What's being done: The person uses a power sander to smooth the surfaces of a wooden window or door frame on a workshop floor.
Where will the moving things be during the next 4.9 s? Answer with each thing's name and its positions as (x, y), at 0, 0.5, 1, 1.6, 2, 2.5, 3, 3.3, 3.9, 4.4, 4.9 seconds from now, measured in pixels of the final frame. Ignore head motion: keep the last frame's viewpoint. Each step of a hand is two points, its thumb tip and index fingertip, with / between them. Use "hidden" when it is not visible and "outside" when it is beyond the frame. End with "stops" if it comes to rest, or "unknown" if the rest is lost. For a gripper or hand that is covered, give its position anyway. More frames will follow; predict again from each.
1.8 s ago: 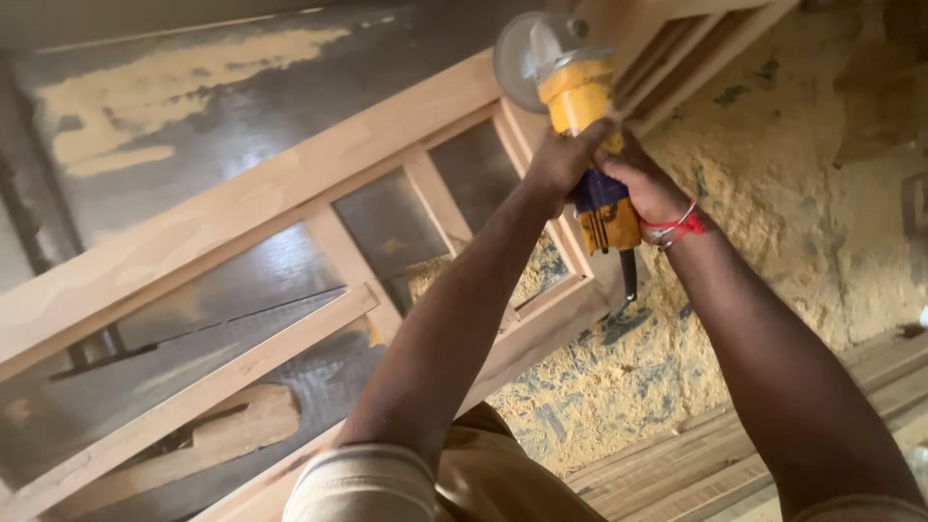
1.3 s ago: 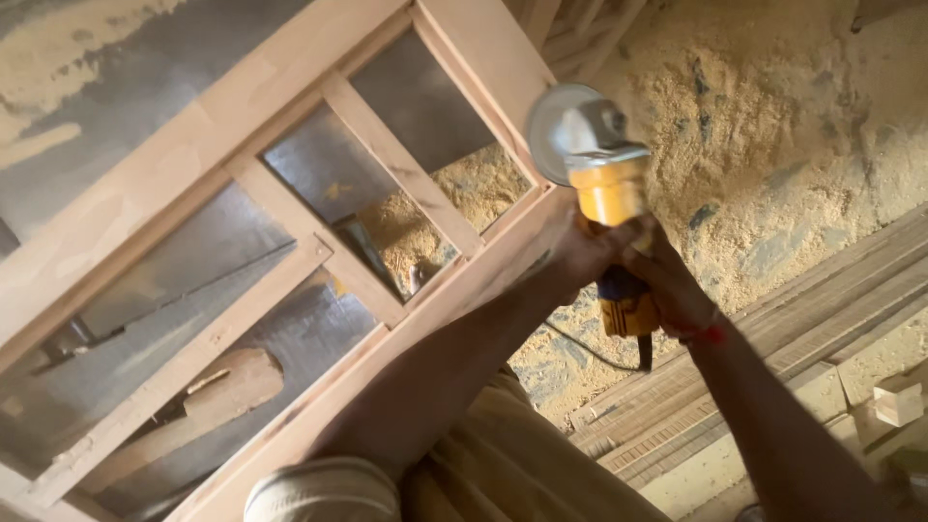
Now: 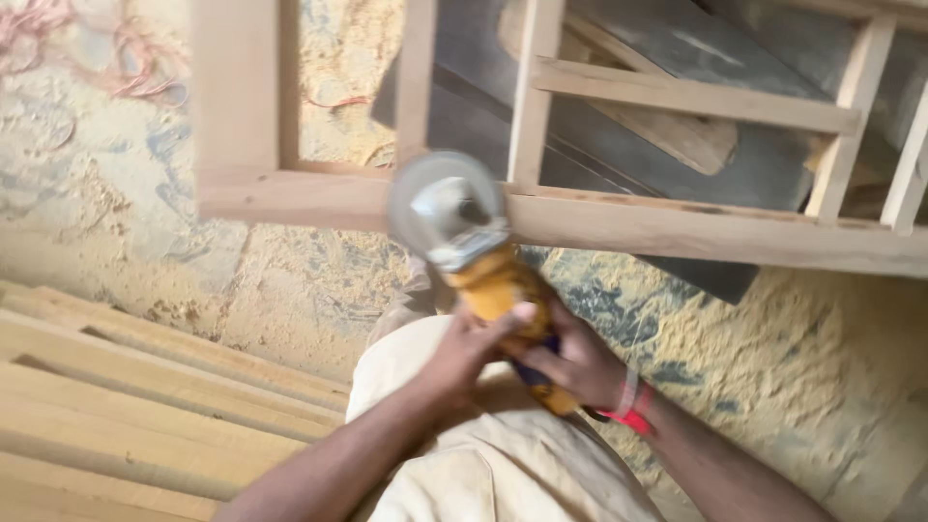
yellow angle grinder sander: (490, 283) (198, 213) (826, 174) (585, 100) (471, 86) (477, 82) (480, 96) (477, 94) (500, 94) (486, 89) (471, 60)
left hand: (521, 315)/(515, 292) (227, 242)/(270, 222) (248, 106)/(218, 115) (400, 167)/(378, 160) (501, 73)/(483, 75) (508, 68)/(490, 70) (514, 91)/(490, 92) (511, 85)/(489, 84) (539, 76)/(513, 78) (527, 76)/(509, 73) (502, 46)/(492, 56)
right hand: (512, 350)/(518, 272) (264, 312)/(254, 185) (758, 275)/(766, 205) (583, 191)/(594, 104) (508, 169)/(500, 85) (511, 157)/(504, 73) (511, 169)/(507, 78) (516, 170)/(507, 67) (533, 162)/(532, 79) (524, 163)/(515, 65) (502, 136)/(503, 27)

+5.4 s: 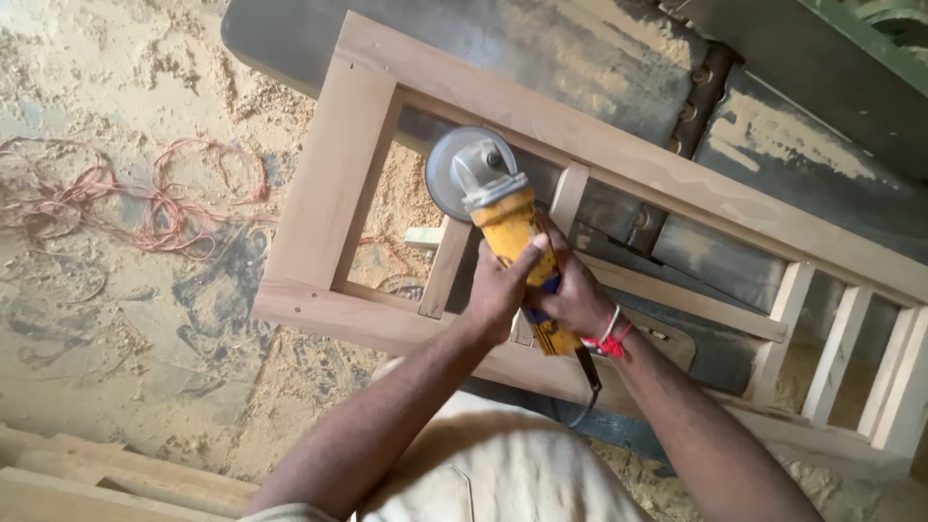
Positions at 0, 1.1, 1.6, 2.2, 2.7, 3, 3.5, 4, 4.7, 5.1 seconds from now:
yellow angle grinder sander: (512, 232) (489, 222) (559, 242) (482, 254) (472, 245) (495, 198) (497, 227) (597, 261) (606, 356) (648, 355)
left hand: (540, 246)/(526, 234) (521, 239)/(511, 221) (586, 258)/(580, 244) (505, 276)/(497, 258) (497, 259)/(492, 245) (521, 212)/(519, 202) (522, 248)/(523, 250) (632, 277)/(617, 261) (642, 375)/(622, 350) (680, 374)/(641, 347)
right hand: (519, 300)/(534, 214) (501, 292)/(513, 229) (566, 300)/(572, 257) (490, 287)/(492, 236) (496, 291)/(494, 225) (509, 257)/(511, 210) (520, 272)/(515, 233) (598, 320)/(612, 268) (611, 411)/(635, 339) (642, 409)/(671, 340)

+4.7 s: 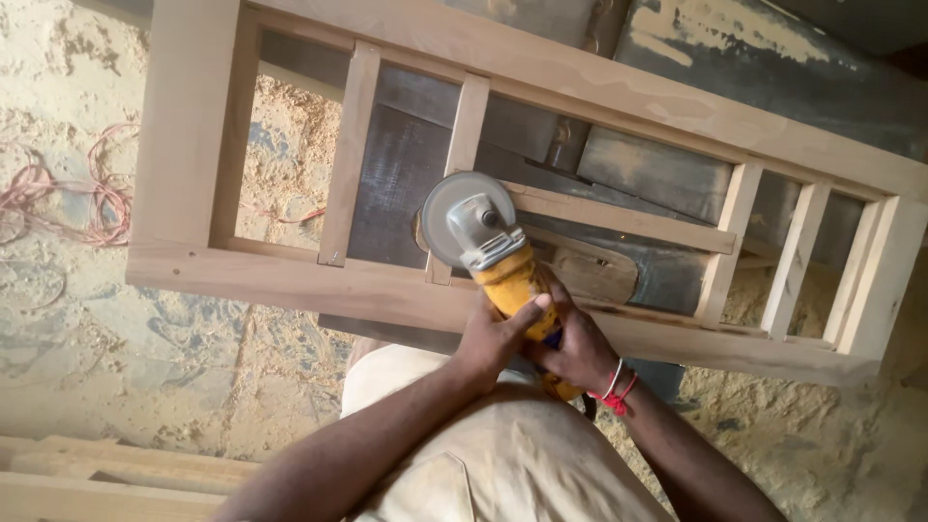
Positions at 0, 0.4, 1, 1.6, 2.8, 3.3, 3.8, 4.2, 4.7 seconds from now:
yellow angle grinder sander: (510, 283) (560, 278) (561, 289) (503, 299) (539, 306) (520, 218) (525, 230) (551, 262) (627, 308)
left hand: (544, 297)/(531, 275) (590, 293)/(559, 272) (590, 309)/(565, 283) (535, 315)/(518, 288) (570, 331)/(553, 301) (555, 232)/(545, 219) (559, 246)/(540, 225) (577, 286)/(553, 267) (662, 333)/(641, 309)
right hand: (522, 343)/(541, 261) (556, 337)/(582, 258) (558, 339)/(583, 270) (518, 351)/(530, 272) (546, 362)/(560, 286) (531, 278)/(548, 209) (528, 287)/(544, 228) (545, 320)/(566, 254) (620, 362)/(653, 295)

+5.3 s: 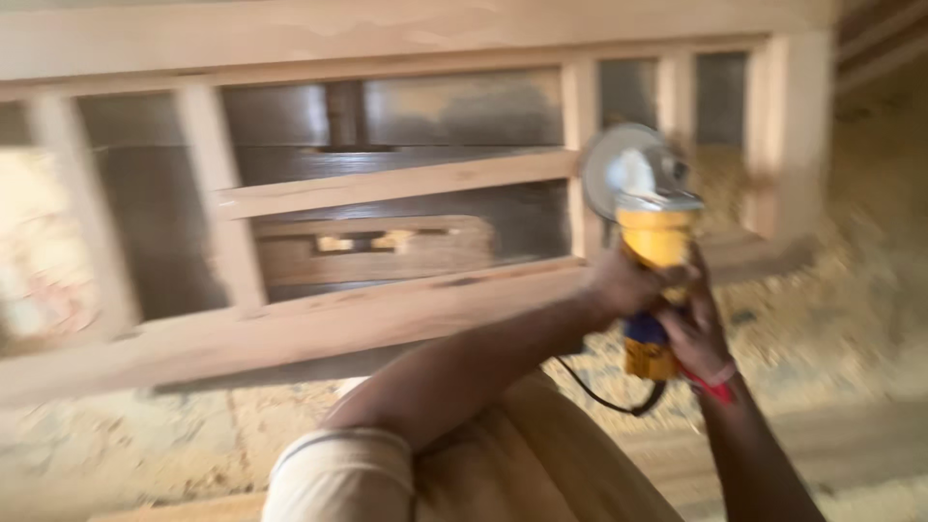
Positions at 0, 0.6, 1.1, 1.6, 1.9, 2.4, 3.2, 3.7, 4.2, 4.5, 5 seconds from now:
yellow angle grinder sander: (655, 241) (303, 269) (512, 253) (641, 170) (658, 255) (641, 184) (683, 131) (734, 129) (727, 265) (734, 197) (773, 294)
left hand: (692, 273)/(671, 245) (330, 287)/(334, 272) (538, 277)/(532, 258) (683, 196)/(649, 187) (700, 274)/(677, 254) (685, 201)/(656, 191) (728, 147)/(703, 141) (786, 150)/(755, 137) (783, 287)/(744, 253) (786, 235)/(749, 216) (821, 322)/(752, 290)
right hand: (649, 298)/(677, 236) (323, 334)/(330, 287) (521, 313)/(532, 249) (646, 235)/(663, 157) (658, 309)/(669, 240) (646, 247)/(665, 169) (683, 193)/(707, 111) (734, 199)/(770, 120) (719, 312)/(745, 247) (733, 267)/(752, 205) (768, 350)/(786, 282)

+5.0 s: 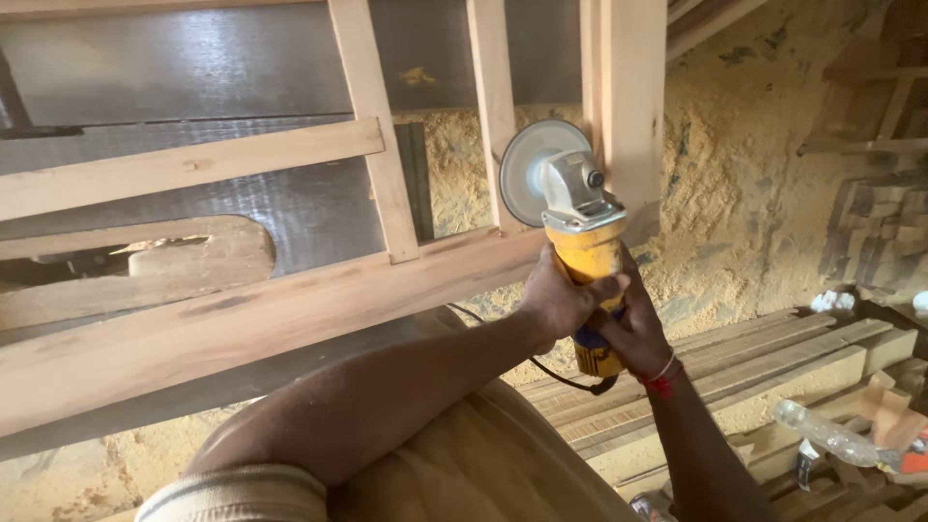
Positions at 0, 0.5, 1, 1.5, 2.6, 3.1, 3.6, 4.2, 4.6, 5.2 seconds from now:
yellow angle grinder sander: (589, 252) (541, 262) (437, 276) (525, 255) (508, 253) (390, 217) outside (376, 234) (525, 211) (121, 236)
left hand: (623, 281)/(574, 248) (579, 284)/(541, 249) (480, 296)/(468, 268) (562, 284)/(528, 249) (547, 278)/(515, 246) (425, 236)/(400, 214) outside (406, 265)/(401, 227) (551, 249)/(525, 212) (103, 249)/(141, 221)
right hand: (586, 309)/(602, 238) (545, 319)/(563, 234) (458, 337)/(461, 237) (530, 314)/(540, 228) (517, 314)/(524, 227) (414, 284)/(406, 195) (40, 335)/(8, 223) (391, 299)/(393, 214) (510, 268)/(533, 200) (207, 289)/(158, 200)

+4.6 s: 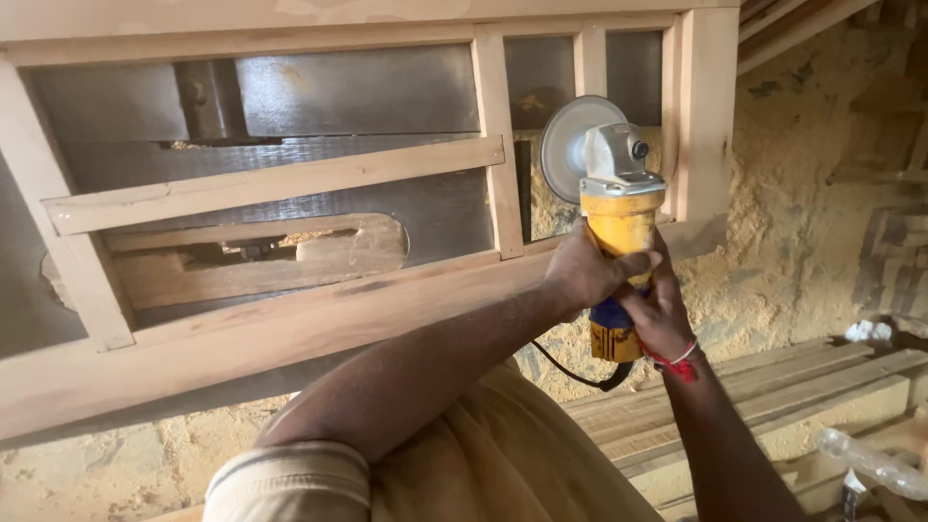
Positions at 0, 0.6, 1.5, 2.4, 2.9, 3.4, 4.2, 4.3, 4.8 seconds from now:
yellow angle grinder sander: (621, 229) (302, 242) (120, 200) (158, 284) (409, 248) (551, 174) (573, 264) (577, 272) (653, 232)
left hand: (651, 260)/(617, 231) (310, 249)/(322, 230) (113, 206)/(147, 187) (177, 293)/(207, 267) (432, 261)/(432, 243) (589, 185)/(557, 175) (611, 277)/(593, 264) (619, 284)/(598, 272) (695, 245)/(657, 234)
right hand: (606, 279)/(625, 221) (357, 290)/(331, 213) (187, 261)/(156, 167) (220, 340)/(188, 238) (431, 308)/(433, 222) (564, 231)/(568, 160) (585, 317)/(591, 233) (593, 325)/(600, 242) (653, 281)/(662, 225)

